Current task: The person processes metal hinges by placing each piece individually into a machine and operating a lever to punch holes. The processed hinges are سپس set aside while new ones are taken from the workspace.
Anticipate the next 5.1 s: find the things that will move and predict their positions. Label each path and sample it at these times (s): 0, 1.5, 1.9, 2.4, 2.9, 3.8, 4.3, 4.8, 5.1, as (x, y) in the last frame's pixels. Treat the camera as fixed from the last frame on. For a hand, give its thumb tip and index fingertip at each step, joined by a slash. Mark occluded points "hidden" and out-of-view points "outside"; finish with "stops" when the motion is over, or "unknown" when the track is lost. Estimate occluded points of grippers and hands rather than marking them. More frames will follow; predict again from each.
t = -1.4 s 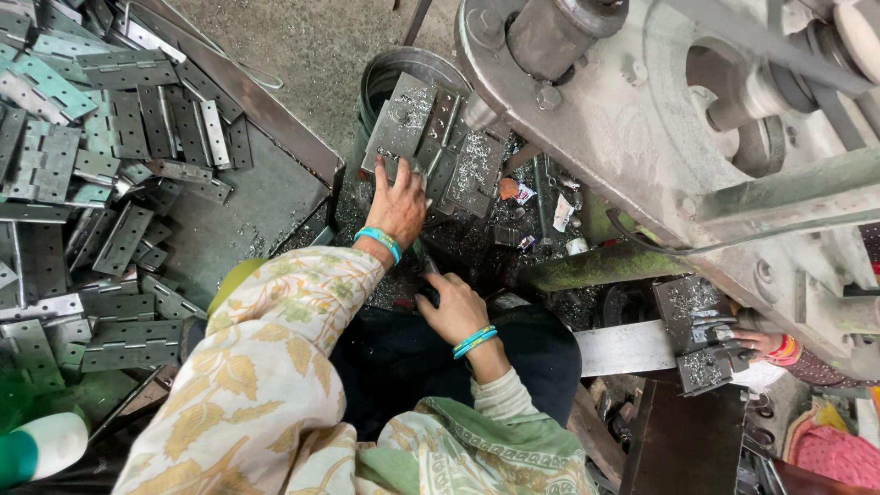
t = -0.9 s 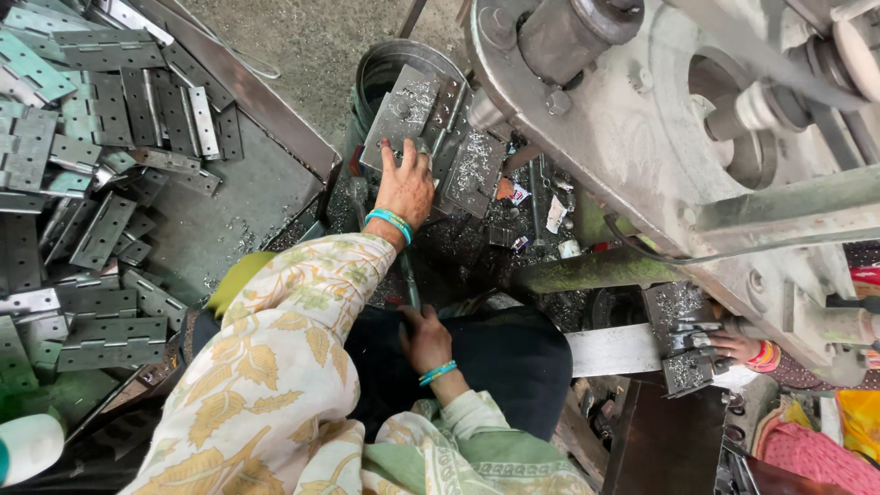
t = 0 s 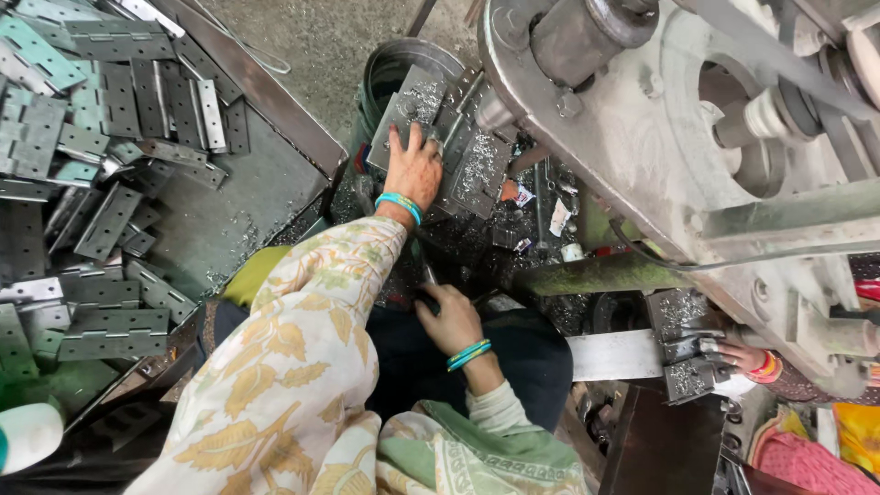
steel butt hinge: (458, 113) (439, 173) (439, 179) (478, 192) (436, 168) (441, 151) (444, 150) (449, 143) (454, 136)
left hand: (435, 169)/(433, 157) (413, 211)/(412, 199) (420, 207)/(421, 192) (456, 186)/(454, 175) (427, 178)/(424, 168) (425, 181)/(424, 170) (427, 182)/(425, 171) (437, 168)/(435, 157) (438, 155)/(437, 146)
right hand: (418, 307)/(424, 290) (415, 305)/(421, 287) (414, 303)/(425, 273) (496, 213)/(505, 204) (421, 218)/(428, 191) (417, 304)/(432, 258) (406, 324)/(408, 289) (407, 322)/(408, 307) (430, 307)/(428, 287)

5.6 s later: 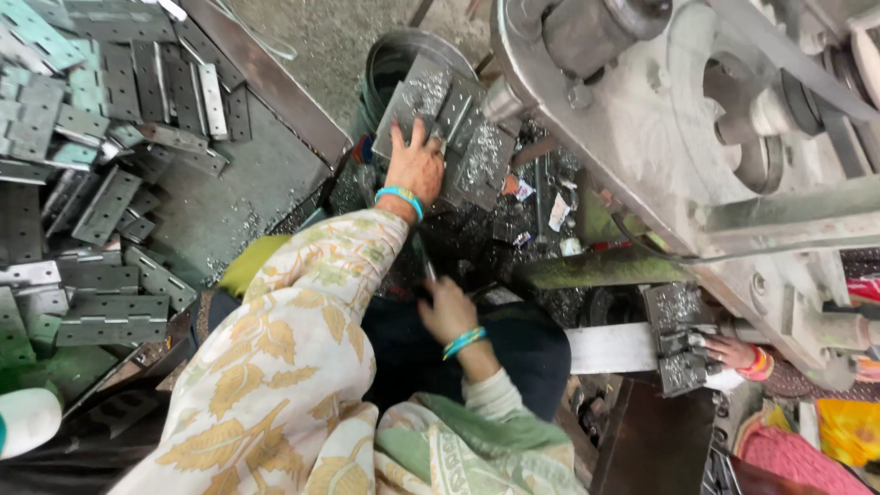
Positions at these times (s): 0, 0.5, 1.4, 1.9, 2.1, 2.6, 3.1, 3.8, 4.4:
bent metal lever with black grip: (425, 264) (417, 271) (420, 236) (423, 233) (423, 236) (420, 240) (423, 244) (430, 240) (438, 244)
steel butt hinge: (455, 124) (457, 109) (466, 108) stops
steel butt hinge: hidden hidden hidden hidden hidden hidden hidden (233, 176) (447, 163)
bunch of steel hinges: hidden hidden (17, 96) (26, 97) (98, 111) (227, 169) (226, 181) hidden hidden
left hand: (440, 167)/(436, 153) (449, 153)/(443, 134) (90, 120)/(44, 107) (116, 132)/(63, 114) (166, 149)/(119, 120) (257, 201)/(252, 185) (240, 203)/(230, 180) (234, 181)/(216, 145) (433, 162)/(439, 131)
right hand: (421, 305)/(421, 286) (412, 312)/(411, 296) (436, 280)/(440, 261) (439, 277)/(443, 261) (438, 279)/(442, 263) (431, 280)/(433, 265) stops

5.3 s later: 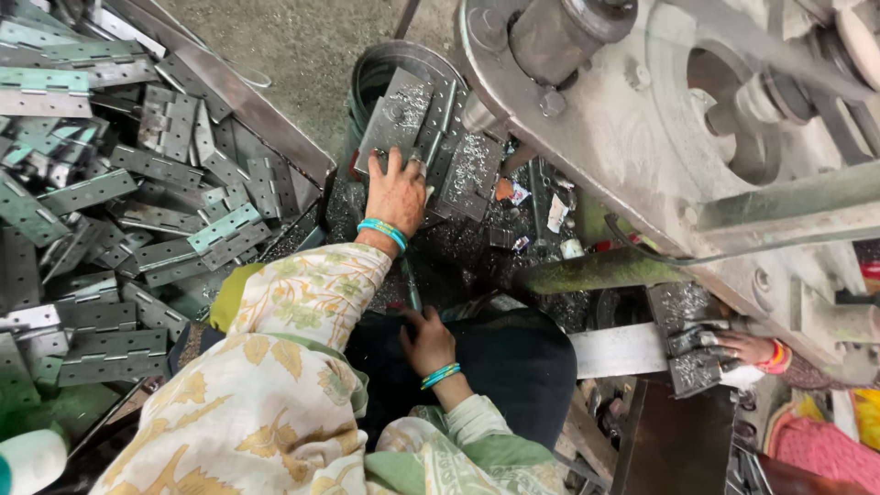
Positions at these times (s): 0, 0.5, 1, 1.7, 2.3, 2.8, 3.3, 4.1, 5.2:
steel butt hinge: (430, 155) (431, 144) (437, 141) (444, 133) (446, 131) (432, 146) (418, 182) (441, 179) (428, 160)
left hand: (419, 187)/(416, 170) (418, 176)/(415, 167) (424, 165)/(423, 155) (425, 168)/(425, 150) (434, 164)/(431, 142) (418, 183)/(416, 167) (402, 210)/(402, 195) (387, 173)/(381, 141) (419, 188)/(414, 181)
right hand: (400, 327)/(401, 310) (401, 334)/(401, 315) (409, 329)/(412, 307) (411, 324)/(416, 311) (406, 336)/(407, 320) (413, 312)/(418, 294) (408, 306)/(414, 279) (464, 205)/(473, 189) (412, 328)/(412, 298)

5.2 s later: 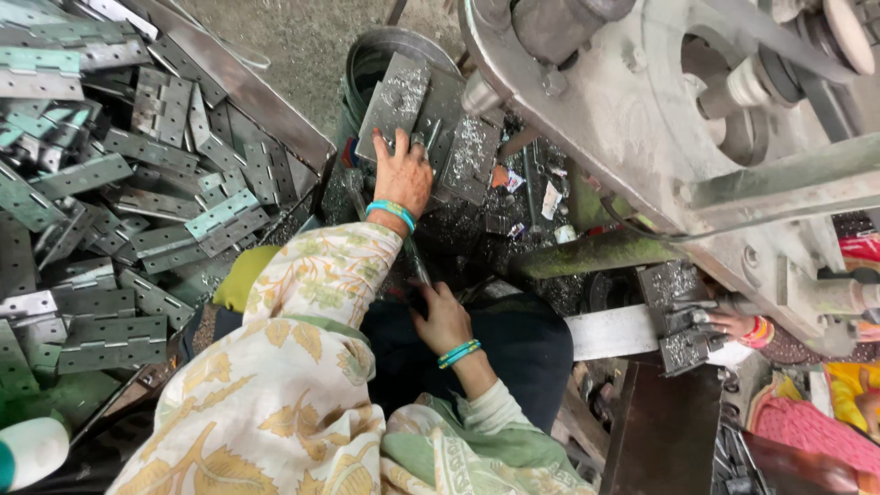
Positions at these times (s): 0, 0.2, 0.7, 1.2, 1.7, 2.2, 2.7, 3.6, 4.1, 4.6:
bent metal lever with black grip: (419, 267) (423, 255) (417, 272) (415, 281) (419, 275) (427, 257) (427, 258) (411, 250) stops
steel butt hinge: (432, 143) (430, 143) (432, 140) (439, 133) (437, 124) (442, 119) (444, 110) (446, 99) stops
steel butt hinge: hidden hidden hidden hidden hidden hidden hidden hidden (222, 203) (402, 149)
left hand: (422, 172)/(417, 166) (424, 174)/(416, 166) (422, 176)/(418, 163) (424, 163)/(421, 153) (427, 153)/(421, 146) (430, 160)/(424, 146) (436, 162)/(426, 144) (292, 169)/(275, 165) (216, 226)/(204, 197) (405, 156)/(403, 125)
right hand: (414, 311)/(414, 282) (420, 295)/(426, 273) (410, 309)/(413, 291) (405, 317)/(406, 300) (409, 309)/(415, 293) (422, 292)/(427, 278) (422, 291)/(428, 275) (416, 293)/(419, 277) stops

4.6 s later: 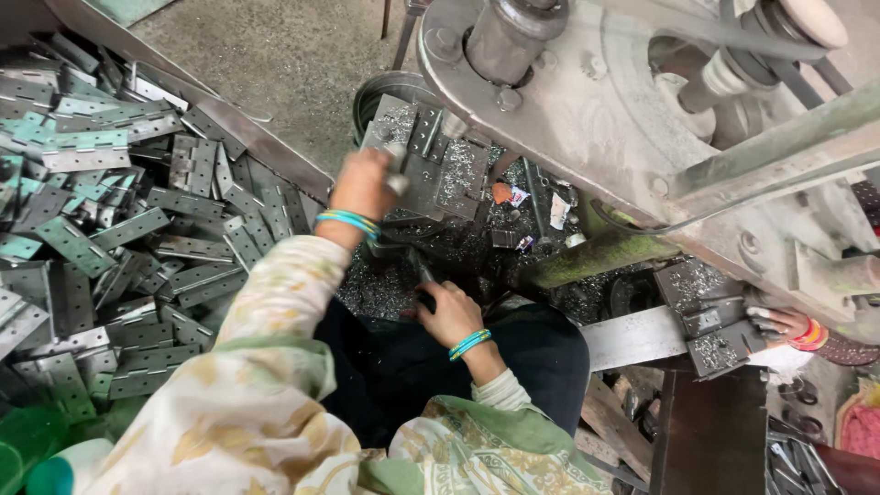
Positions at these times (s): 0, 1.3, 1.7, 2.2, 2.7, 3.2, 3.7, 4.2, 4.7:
bent metal lever with black grip: (418, 264) (420, 296) (423, 293) (427, 281) (430, 276) (423, 296) (419, 273) stops
steel butt hinge: (396, 176) (424, 170) (431, 156) (434, 155) (437, 145) (436, 143) (415, 196) (422, 213) (437, 191)
left hand: (399, 181)/(395, 155) (414, 206)/(411, 197) (421, 185)/(420, 172) (424, 179)/(423, 170) (427, 181)/(422, 169) (426, 174)/(424, 161) (402, 237)/(398, 224) (401, 219)/(406, 203) (398, 178)/(398, 157)
right hand: (417, 305)/(419, 289) (414, 339)/(415, 319) (416, 327)/(421, 314) (424, 316)/(429, 300) (425, 310)/(428, 294) (417, 333)/(420, 316) (414, 310)/(417, 297) (427, 293)/(443, 250) (458, 209)/(460, 190)

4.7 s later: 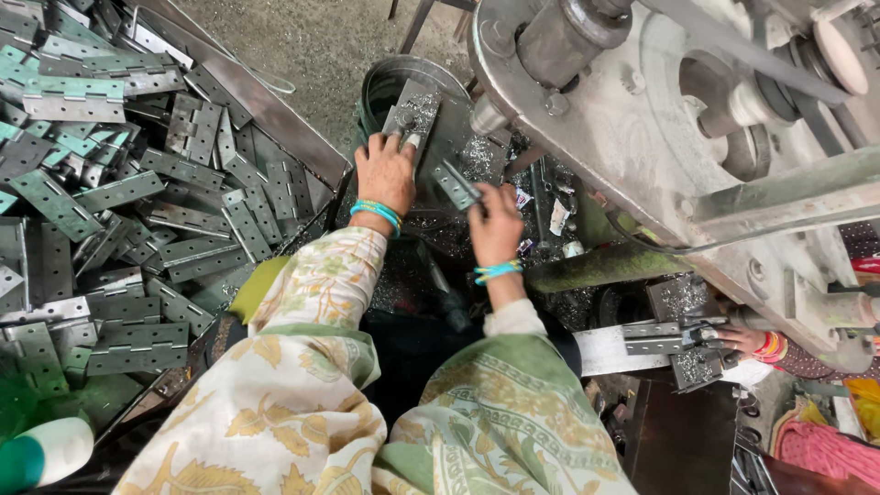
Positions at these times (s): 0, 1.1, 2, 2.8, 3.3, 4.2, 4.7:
bent metal lever with black grip: (436, 272) (432, 268) (430, 294) (434, 271) (429, 284) (428, 253) (430, 257)
steel butt hinge: (458, 184) (445, 153) (455, 156) (453, 130) stops
steel butt hinge: hidden hidden hidden hidden hidden (206, 248) (210, 226)
left hand: (419, 166)/(420, 145) (432, 181)/(432, 168) (437, 177)/(436, 168) (444, 171)/(436, 156) (453, 166)/(448, 148) (265, 235)/(240, 203) (237, 229)/(194, 209)
right hand: (478, 206)/(482, 186) (432, 307)/(436, 290) (419, 330)/(420, 312) (432, 309)/(434, 292) (422, 324)/(421, 312) (428, 297)/(429, 281) (428, 299)/(430, 284)

